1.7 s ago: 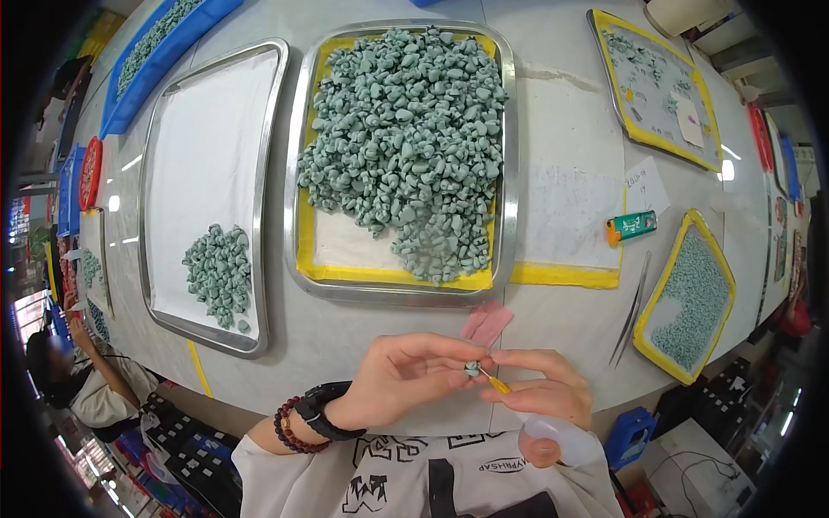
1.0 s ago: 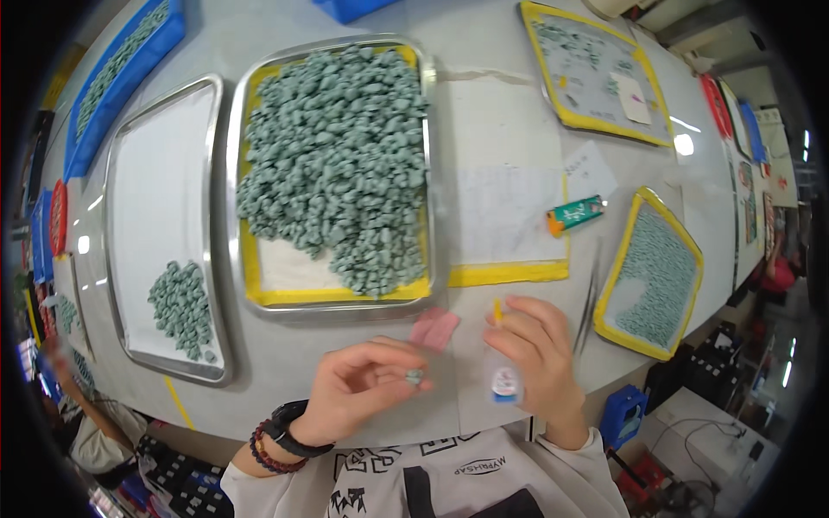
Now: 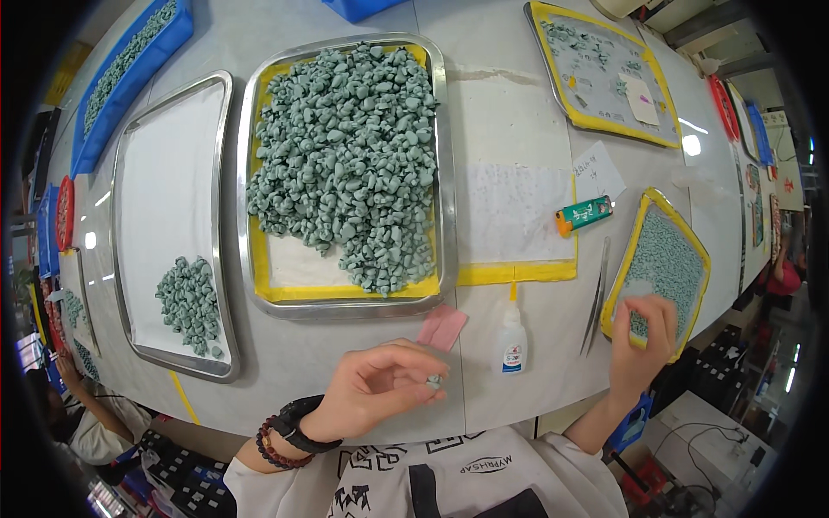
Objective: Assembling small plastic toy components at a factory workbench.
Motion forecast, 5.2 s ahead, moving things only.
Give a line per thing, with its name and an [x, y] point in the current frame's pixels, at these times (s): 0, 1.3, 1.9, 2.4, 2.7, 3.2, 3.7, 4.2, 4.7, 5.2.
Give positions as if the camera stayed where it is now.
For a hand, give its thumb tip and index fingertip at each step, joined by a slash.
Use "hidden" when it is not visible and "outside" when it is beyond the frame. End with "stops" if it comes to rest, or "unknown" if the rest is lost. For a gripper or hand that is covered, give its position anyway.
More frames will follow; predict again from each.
small green plastic toy part: [434, 381] [450, 401] [446, 390] [444, 388] [440, 386] hidden hidden hidden hidden [429, 390]
large heap of green plastic parts: [347, 158] [347, 158] [347, 158] [347, 158] [347, 158] [347, 158] [347, 158] [347, 158] [345, 154] [345, 175]
left hand: [424, 392]/[438, 371] [439, 410]/[465, 380] [433, 402]/[456, 377] [433, 395]/[455, 376] [429, 394]/[448, 373] [425, 391]/[445, 376] [425, 393]/[444, 378] [422, 395]/[442, 382] [430, 398]/[449, 386] [417, 400]/[436, 373]
right hand: [630, 311]/[633, 308] [470, 385]/[473, 387] [463, 394]/[465, 390] [464, 390]/[462, 388] [459, 388]/[459, 386] [455, 388]/[457, 382] [454, 389]/[456, 384] [398, 234]/[377, 125] [314, 286]/[276, 215] [538, 340]/[547, 245]

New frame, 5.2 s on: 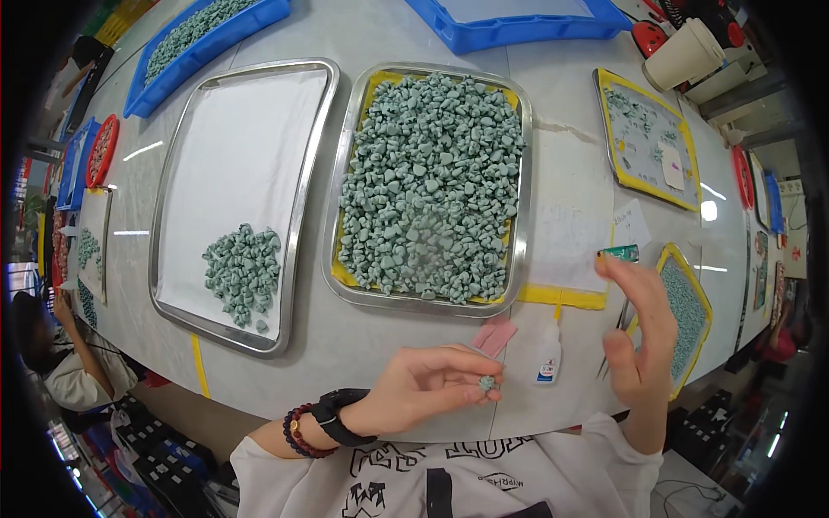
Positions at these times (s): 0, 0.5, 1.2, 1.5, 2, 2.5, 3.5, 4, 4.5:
white glue bottle with yellow nozzle: [549, 354] [540, 358] [581, 391] [584, 386] [573, 432] [549, 421] [551, 421] [556, 422] [556, 367]
left hand: [474, 392]/[496, 369] [408, 347]/[426, 332] [361, 284]/[364, 276] [358, 289]/[363, 281] [471, 367]/[489, 346] [466, 368]/[486, 345] unknown
right hand: [592, 340]/[607, 268] [523, 385]/[541, 334] [549, 395]/[586, 359] [552, 393]/[589, 348] [562, 474]/[557, 403] [554, 452]/[519, 385] [549, 441]/[518, 389] [553, 440]/[522, 389] [539, 355]/[553, 331]

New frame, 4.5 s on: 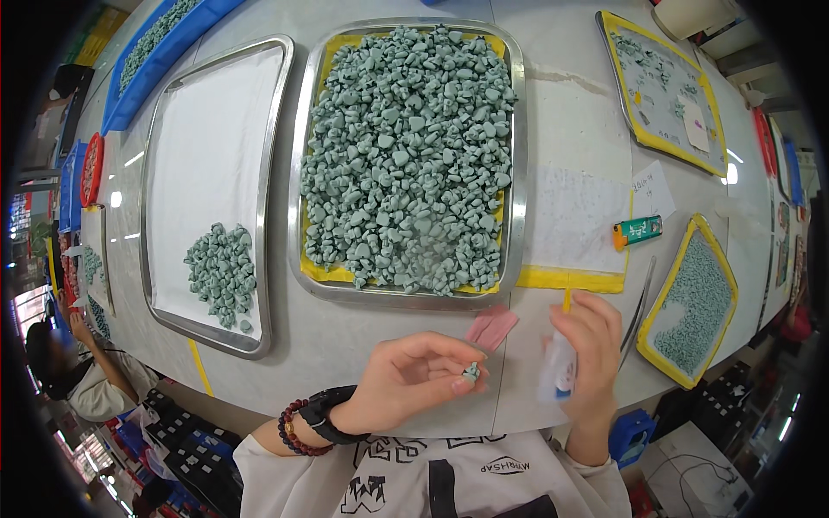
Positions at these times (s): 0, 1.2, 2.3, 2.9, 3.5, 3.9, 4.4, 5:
white glue bottle with yellow nozzle: [561, 363] [553, 332] stops
small green plastic toy part: [471, 372] [486, 396] [479, 379] [476, 381] [479, 381] [483, 383] [480, 384] [477, 374]
left hand: [460, 383]/[474, 355] [469, 406]/[492, 377] [469, 393]/[488, 362] [464, 386]/[484, 363] [468, 390]/[486, 366] [464, 390]/[487, 371] [467, 390]/[486, 373] [462, 387]/[484, 360]
right hand: [541, 350]/[557, 322] [516, 383]/[516, 382] [499, 386]/[488, 374] [495, 386]/[481, 373] [494, 389]/[492, 375] [499, 389]/[499, 387] [494, 390]/[500, 382] [583, 368]/[612, 319]

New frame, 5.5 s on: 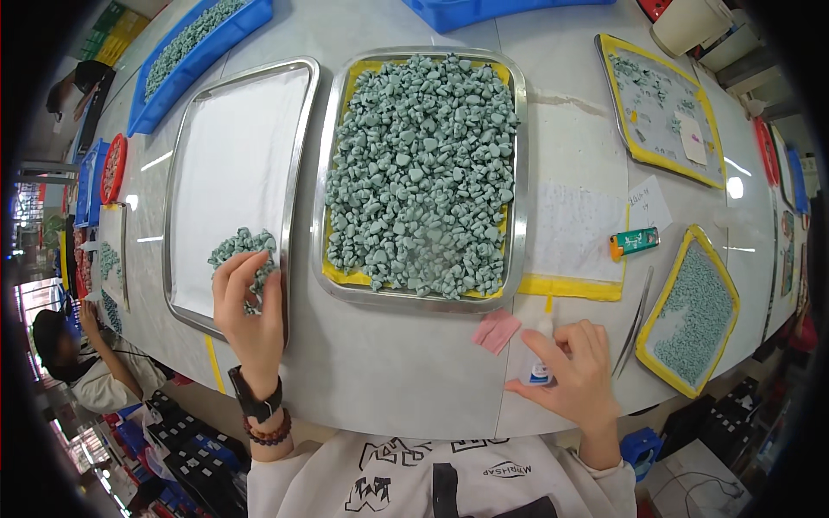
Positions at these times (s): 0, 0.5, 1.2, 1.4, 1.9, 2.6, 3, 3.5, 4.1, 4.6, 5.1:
white glue bottle with yellow nozzle: [541, 354] [590, 386] [557, 425] [554, 424] [541, 421] [531, 415] [534, 417] [558, 405] [544, 347] stops
small green plastic toy part: hidden hidden [473, 370] [477, 367] [470, 366] [468, 368] [468, 368] [469, 364] [462, 370] [474, 384] [480, 388]
left hand: [279, 284]/[274, 263] [365, 267]/[369, 248] [467, 380]/[486, 361] [460, 377]/[479, 356] [467, 384]/[483, 352] [468, 386]/[482, 352] [468, 386]/[481, 352] [468, 383]/[478, 346] [457, 387]/[471, 357] [467, 399]/[484, 374] [472, 402]/[486, 373]
right hand: [513, 387]/[533, 337] [542, 389]/[588, 354] [544, 477]/[534, 401] [545, 477]/[533, 401] [534, 462]/[513, 396] [519, 445]/[502, 393] [523, 450]/[505, 395] [534, 430]/[538, 381] [684, 338]/[688, 335] [679, 323]/[683, 325] [681, 321]/[684, 323]

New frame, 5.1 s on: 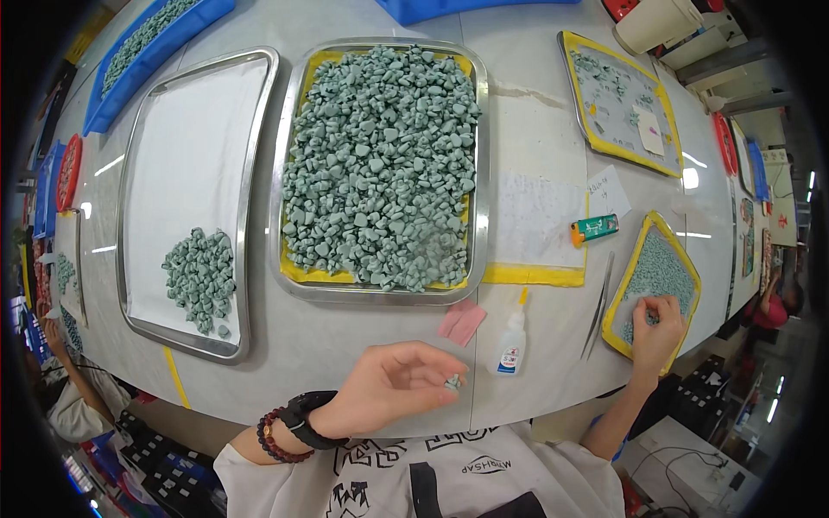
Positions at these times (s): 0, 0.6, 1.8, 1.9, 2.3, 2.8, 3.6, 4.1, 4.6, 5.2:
white glue bottle with yellow nozzle: [512, 343] [512, 343] [512, 343] [512, 343] [512, 343] [512, 343] [512, 343] [512, 343] [512, 343] [561, 388]
left hand: [446, 397]/[457, 366] [445, 409]/[457, 381] [442, 389]/[453, 361] [444, 387]/[455, 360] [443, 390]/[458, 363] [442, 385]/[457, 365] [442, 391]/[460, 370] [431, 382]/[449, 365] [229, 295]/[227, 275] [324, 280]/[323, 267]
right hand: [645, 305]/[648, 306] [642, 311]/[645, 312] [642, 312]/[645, 311] [637, 330]/[643, 329] [479, 388]/[483, 380] [469, 386]/[472, 378] [469, 385]/[479, 373] [460, 379]/[470, 364] [492, 385]/[504, 335] [496, 391]/[541, 365]

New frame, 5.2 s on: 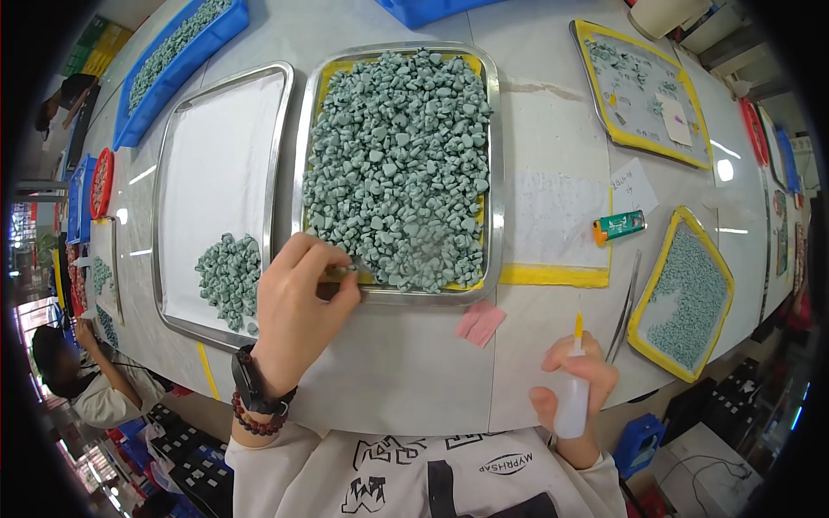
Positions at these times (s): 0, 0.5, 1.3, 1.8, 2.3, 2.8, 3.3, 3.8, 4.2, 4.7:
white glue bottle with yellow nozzle: [573, 395] [519, 421] [526, 414] [525, 407] [528, 407] [565, 359] [549, 332] stops
small green plastic toy part: [352, 268] [482, 387] [459, 353] [465, 363] [465, 364] [464, 366] [470, 362] [469, 369] [471, 370] [485, 389]
left hand: [346, 279]/[344, 266] [469, 393]/[472, 381] [452, 364]/[466, 332] [458, 377]/[478, 348] [461, 378]/[474, 349] [458, 382]/[477, 350] [460, 373]/[479, 347] [458, 382]/[478, 359] [460, 383]/[480, 359] [474, 395]/[488, 382]
right hand: [511, 393]/[556, 369] [474, 401]/[489, 393] [516, 469]/[508, 385] [532, 442]/[501, 387] [532, 444]/[503, 387] [553, 362]/[569, 337] [675, 313]/[684, 298] [676, 311]/[680, 307] [673, 308]/[675, 303] [494, 397]/[496, 388]

